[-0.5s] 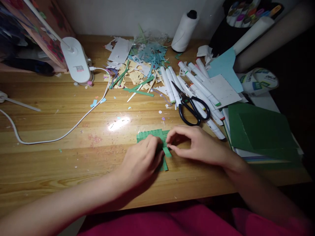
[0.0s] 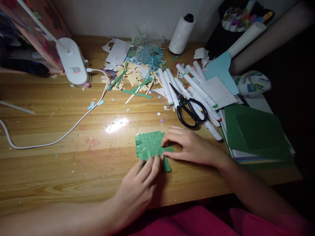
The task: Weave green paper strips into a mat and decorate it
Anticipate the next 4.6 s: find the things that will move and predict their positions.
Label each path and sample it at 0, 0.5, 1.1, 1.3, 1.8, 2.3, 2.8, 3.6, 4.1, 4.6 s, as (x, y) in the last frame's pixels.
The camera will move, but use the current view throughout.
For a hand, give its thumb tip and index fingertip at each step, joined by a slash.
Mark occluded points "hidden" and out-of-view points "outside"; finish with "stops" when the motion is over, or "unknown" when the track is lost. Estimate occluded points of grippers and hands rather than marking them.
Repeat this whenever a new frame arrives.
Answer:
green woven paper mat: (152, 149) (152, 150) (152, 151) (151, 151) (150, 152) (148, 153) (148, 156) (152, 156) stops
green paper strip: (156, 151) (154, 153) (154, 154) (152, 154) (152, 154) (150, 154) (151, 156) (153, 158) stops
left hand: (151, 177)/(162, 163) (154, 186)/(164, 167) (159, 188)/(166, 170) (160, 190)/(167, 170) (161, 191)/(168, 172) (160, 191)/(167, 171) (159, 187)/(165, 173) (121, 91)/(119, 89) (118, 91)/(121, 91) (125, 95)/(127, 97)
right hand: (165, 152)/(165, 149) (162, 153)/(163, 150) (156, 155)/(156, 151) (154, 154)/(154, 152) (149, 157)/(148, 151) (147, 157)/(141, 153) (145, 146)/(146, 149) (180, 110)/(176, 107) (170, 122)/(164, 122) (165, 131)/(159, 125)

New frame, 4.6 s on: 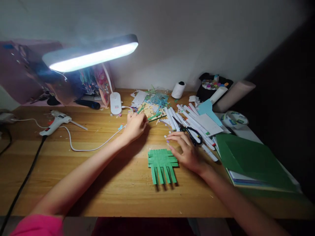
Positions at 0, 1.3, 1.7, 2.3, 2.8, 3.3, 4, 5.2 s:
green paper strip: (153, 119) (161, 165) (160, 170) (161, 172) (161, 171) (163, 170) stops
left hand: (145, 122)/(146, 123) (156, 175)/(153, 165) (154, 173)/(154, 165) (154, 174)/(155, 166) (152, 167)/(154, 167) (152, 173)/(155, 172) (151, 178)/(156, 171) (156, 170)/(152, 175)
right hand: (171, 146)/(167, 140) (165, 168)/(162, 162) (164, 174)/(159, 172) (160, 174)/(158, 179) (159, 172)/(158, 177) (161, 171)/(158, 172) (161, 169)/(159, 171) (160, 171)/(158, 167)

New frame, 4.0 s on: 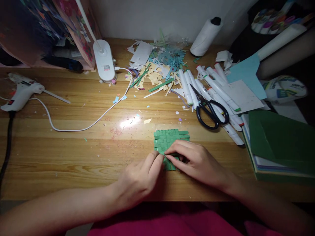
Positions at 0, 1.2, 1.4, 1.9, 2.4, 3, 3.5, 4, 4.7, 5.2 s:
green paper strip: (172, 155) (173, 155) (178, 158) (178, 155) (171, 154) (170, 153) (170, 153) (180, 152) (175, 150) (171, 149)
left hand: (157, 166)/(163, 157) (164, 158)/(158, 161) (164, 160)/(159, 164) (160, 156)/(161, 153) (153, 179)/(165, 162) (158, 179)/(166, 162) (158, 179)/(166, 162) (164, 152)/(165, 156) (174, 153)/(168, 155) (166, 152)/(167, 155)
right hand: (170, 155)/(166, 156) (168, 157)/(165, 153) (165, 150)/(164, 145) (174, 158)/(171, 153) (174, 158)/(169, 158) (174, 156)/(170, 157) (173, 154)/(170, 155) (176, 153)/(173, 149) (178, 173)/(170, 146) (174, 167)/(167, 149)

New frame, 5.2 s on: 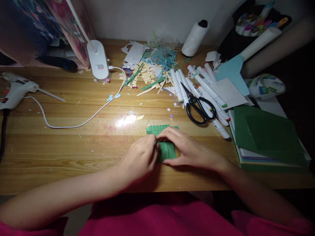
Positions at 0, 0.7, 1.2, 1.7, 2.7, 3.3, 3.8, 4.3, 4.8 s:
green paper strip: (161, 143) (165, 144) (170, 146) (166, 146) (166, 147) (166, 147) (164, 147) stops
left hand: (156, 145)/(157, 149) (157, 146)/(157, 151) (160, 148)/(158, 149) (160, 145)/(159, 146) (159, 147)/(161, 148) (159, 148)/(161, 147) (161, 168)/(164, 155) (164, 171)/(164, 158) (166, 173)/(165, 161)
right hand: (164, 159)/(157, 143) (162, 144)/(161, 138) (169, 130)/(164, 136) (171, 148)/(168, 149) (170, 148)/(170, 151) (171, 148)/(172, 151) (170, 148)/(173, 151) (167, 148)/(166, 147) (160, 149)/(160, 148)

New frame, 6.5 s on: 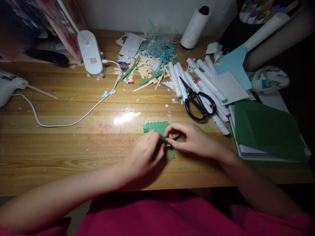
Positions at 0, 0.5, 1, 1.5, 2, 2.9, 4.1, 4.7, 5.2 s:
green paper strip: (167, 140) (166, 140) (162, 144) stops
left hand: (164, 145)/(163, 147) (164, 144)/(164, 141) (161, 159)/(166, 154) (159, 168)/(168, 155) (162, 171)/(170, 157) (165, 175)/(171, 159) (171, 174)/(173, 155) (171, 176)/(176, 155) (170, 178)/(173, 155)
right hand: (169, 141)/(166, 139) (171, 143)/(167, 133) (177, 144)/(174, 142) (174, 144)/(177, 146) (167, 145)/(167, 144) (165, 145)/(165, 143) (173, 142)/(172, 144) (170, 138)/(170, 140) (170, 137)/(169, 140)

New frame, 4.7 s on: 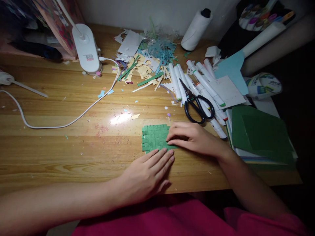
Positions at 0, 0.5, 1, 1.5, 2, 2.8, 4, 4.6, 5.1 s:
left hand: (170, 181)/(175, 159) (168, 183)/(172, 159) (167, 183)/(171, 165) (166, 174)/(168, 156) (171, 184)/(166, 158) (171, 183)/(174, 158) (157, 154)/(158, 132) (139, 83)/(135, 79) (141, 90)/(140, 95)
right hand: (169, 141)/(169, 144) (169, 141)/(168, 143) (167, 146)/(168, 144) (165, 145)/(167, 144) (167, 148)/(166, 144) (167, 146)/(166, 145) (167, 136)/(166, 142) (168, 128)/(167, 134) (178, 128)/(172, 128)

